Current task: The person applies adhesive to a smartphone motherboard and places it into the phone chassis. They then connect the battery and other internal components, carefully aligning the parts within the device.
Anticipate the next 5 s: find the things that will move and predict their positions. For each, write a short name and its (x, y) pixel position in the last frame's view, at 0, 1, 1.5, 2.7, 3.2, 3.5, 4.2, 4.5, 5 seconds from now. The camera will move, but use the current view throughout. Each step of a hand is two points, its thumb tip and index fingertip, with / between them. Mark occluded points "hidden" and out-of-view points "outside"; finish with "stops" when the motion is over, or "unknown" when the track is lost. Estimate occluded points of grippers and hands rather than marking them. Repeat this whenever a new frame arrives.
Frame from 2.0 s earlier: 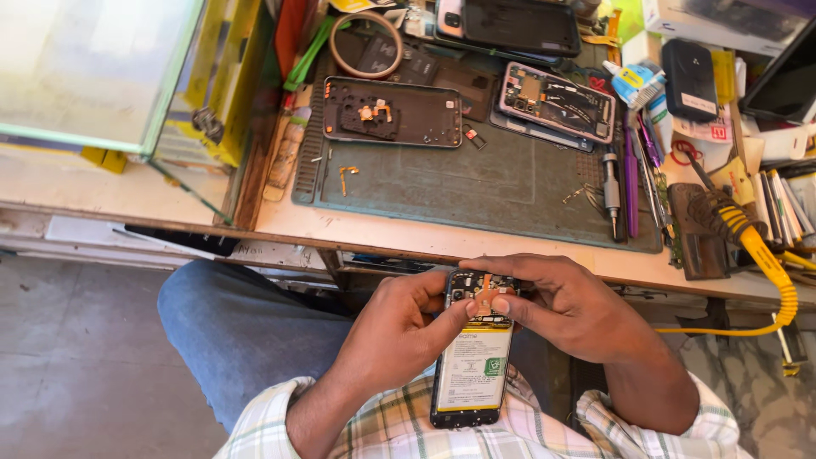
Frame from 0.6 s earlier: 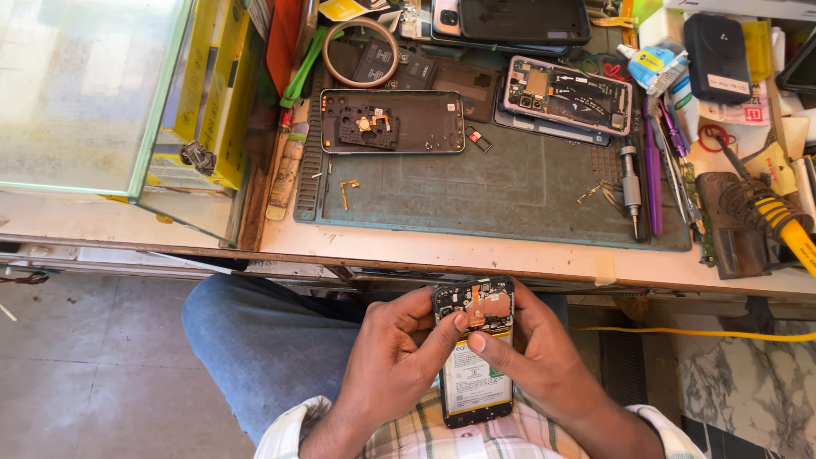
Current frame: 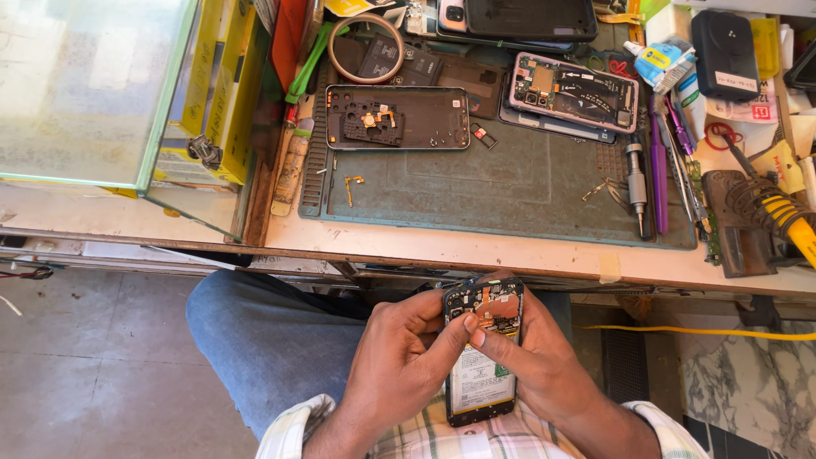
opened smartphone with exposed battery and motherboard: (482, 352) (475, 352) (473, 351) (472, 346) (464, 320) (484, 314) (491, 318) (493, 317) (481, 315)
left hand: (469, 317)/(475, 321) (458, 315)/(460, 322) (457, 312)/(450, 329) (453, 306)/(450, 319) (435, 281)/(447, 283) (401, 273)/(447, 278) (452, 301)/(459, 283) (448, 300)/(456, 282) (456, 289)/(461, 288)
right hand: (477, 334)/(475, 299) (483, 328)/(471, 290) (477, 325)/(469, 289) (492, 322)/(471, 297) (478, 317)/(467, 292) (496, 303)/(475, 286) (506, 302)/(478, 286) (509, 301)/(483, 284) (492, 315)/(480, 284)

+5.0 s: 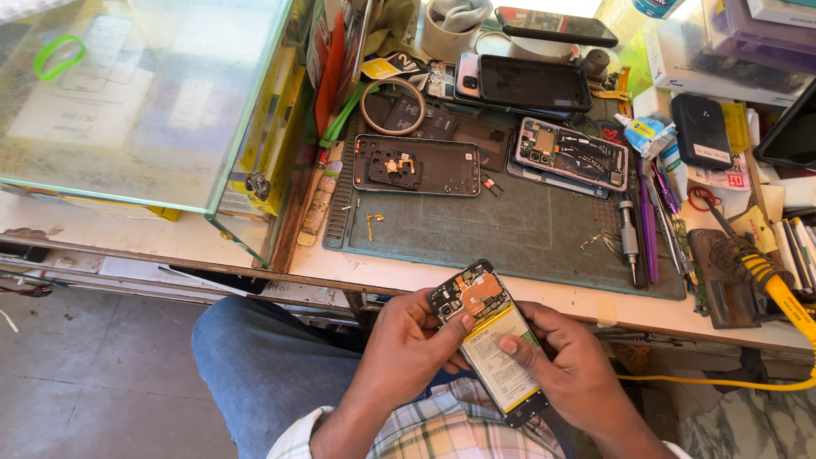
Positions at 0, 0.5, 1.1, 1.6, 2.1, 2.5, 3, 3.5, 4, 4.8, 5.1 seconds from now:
opened smartphone with exposed battery and motherboard: (492, 343) (493, 340) (501, 323) (495, 317) (495, 306) (498, 305) (494, 309) (507, 291) (515, 251) (529, 283) (512, 291)
left hand: (471, 316)/(475, 316) (464, 314)/(470, 311) (457, 306)/(472, 303) (456, 301)/(469, 302) (453, 298)/(467, 296) (462, 293)/(471, 293) (459, 291)/(468, 287) (445, 289)/(447, 275) (440, 296)/(438, 265) (489, 282)/(494, 242) (482, 301)/(449, 204)
right hand: (503, 343)/(491, 315) (501, 344)/(497, 302) (493, 375)/(515, 269) (489, 370)/(516, 265) (492, 361)/(515, 259) (503, 355)/(519, 263) (502, 359)/(515, 266) (520, 344)/(517, 248) (526, 300)/(522, 221) (555, 328)/(508, 268) (530, 344)/(500, 276)

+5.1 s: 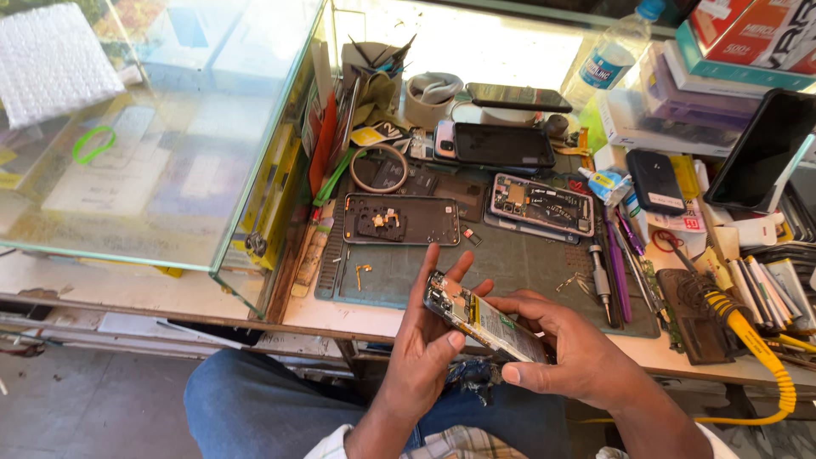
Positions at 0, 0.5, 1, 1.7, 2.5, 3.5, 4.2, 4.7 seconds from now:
opened smartphone with exposed battery and motherboard: (492, 324) (494, 325) (491, 328) (491, 328) (488, 324) (492, 279) (489, 289) (485, 281)
left hand: (461, 333)/(433, 248) (464, 332)/(437, 247) (462, 330)/(445, 251) (466, 340)/(442, 250) (467, 336)/(437, 248) (427, 313)/(425, 263) (494, 329)/(472, 252) (487, 304)/(480, 229)
right hand: (511, 373)/(485, 312) (508, 381)/(491, 310) (504, 383)/(488, 308) (505, 387)/(491, 308) (499, 383)/(492, 304) (507, 324)/(491, 253) (495, 345)/(491, 258) (490, 355)/(498, 275)

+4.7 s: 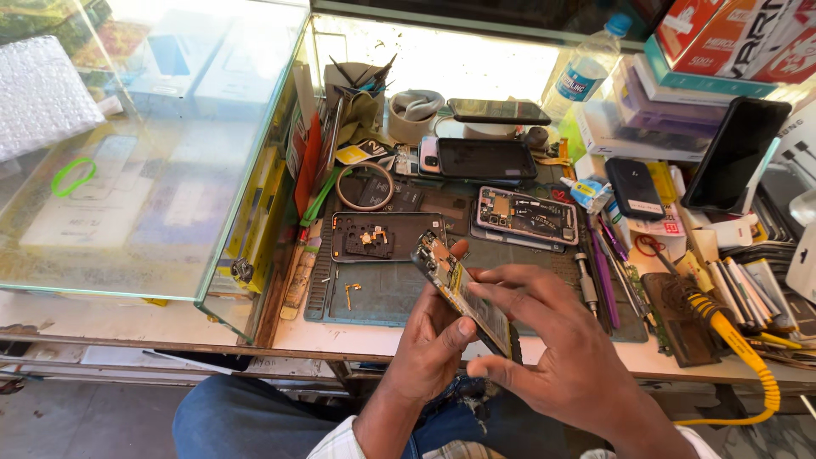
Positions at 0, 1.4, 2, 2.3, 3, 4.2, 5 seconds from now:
left hand: (469, 318)/(461, 244) (502, 315)/(457, 246) (505, 319)/(452, 247) (505, 318)/(448, 246) stops
right hand: (475, 370)/(479, 289) (502, 311)/(480, 277) stops

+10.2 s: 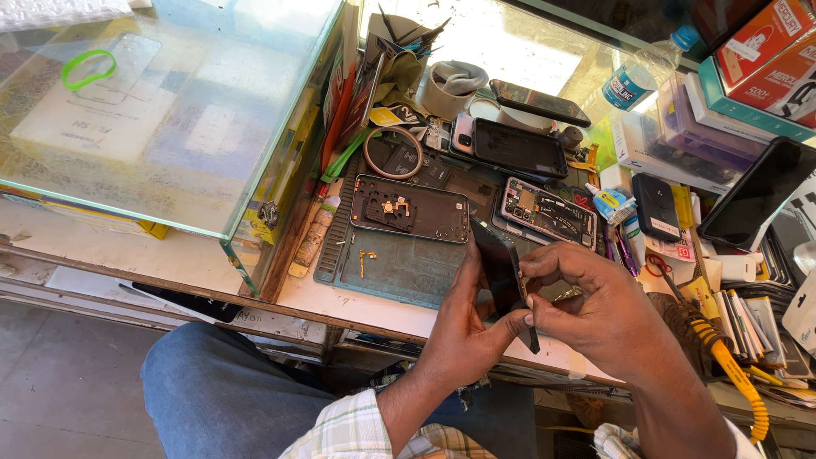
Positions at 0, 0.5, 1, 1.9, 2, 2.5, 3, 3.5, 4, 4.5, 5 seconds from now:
small copper-colored camera module with flex connector: (396, 207) (396, 207) (396, 207) (396, 207) (396, 207) (396, 207) (396, 207) (396, 207) (398, 204) (398, 239) (401, 270)
left hand: (534, 313)/(477, 229) (532, 318)/(476, 229) (524, 320)/(481, 238) (448, 346)/(442, 294) (421, 331)/(419, 284) (426, 325)/(424, 286) (443, 296)/(441, 270) (412, 248)/(412, 230) (396, 208)/(398, 197) (404, 247)/(398, 233) (395, 215)/(401, 192)
right hand: (532, 308)/(527, 282) (531, 307)/(526, 280) (545, 339)/(535, 282) (519, 346)/(529, 259) (519, 339)/(523, 258) (511, 335)/(515, 259) (510, 333)/(516, 260) (510, 320)/(522, 250) (511, 297)/(522, 260) (516, 292)/(526, 264) (520, 291)/(529, 268)

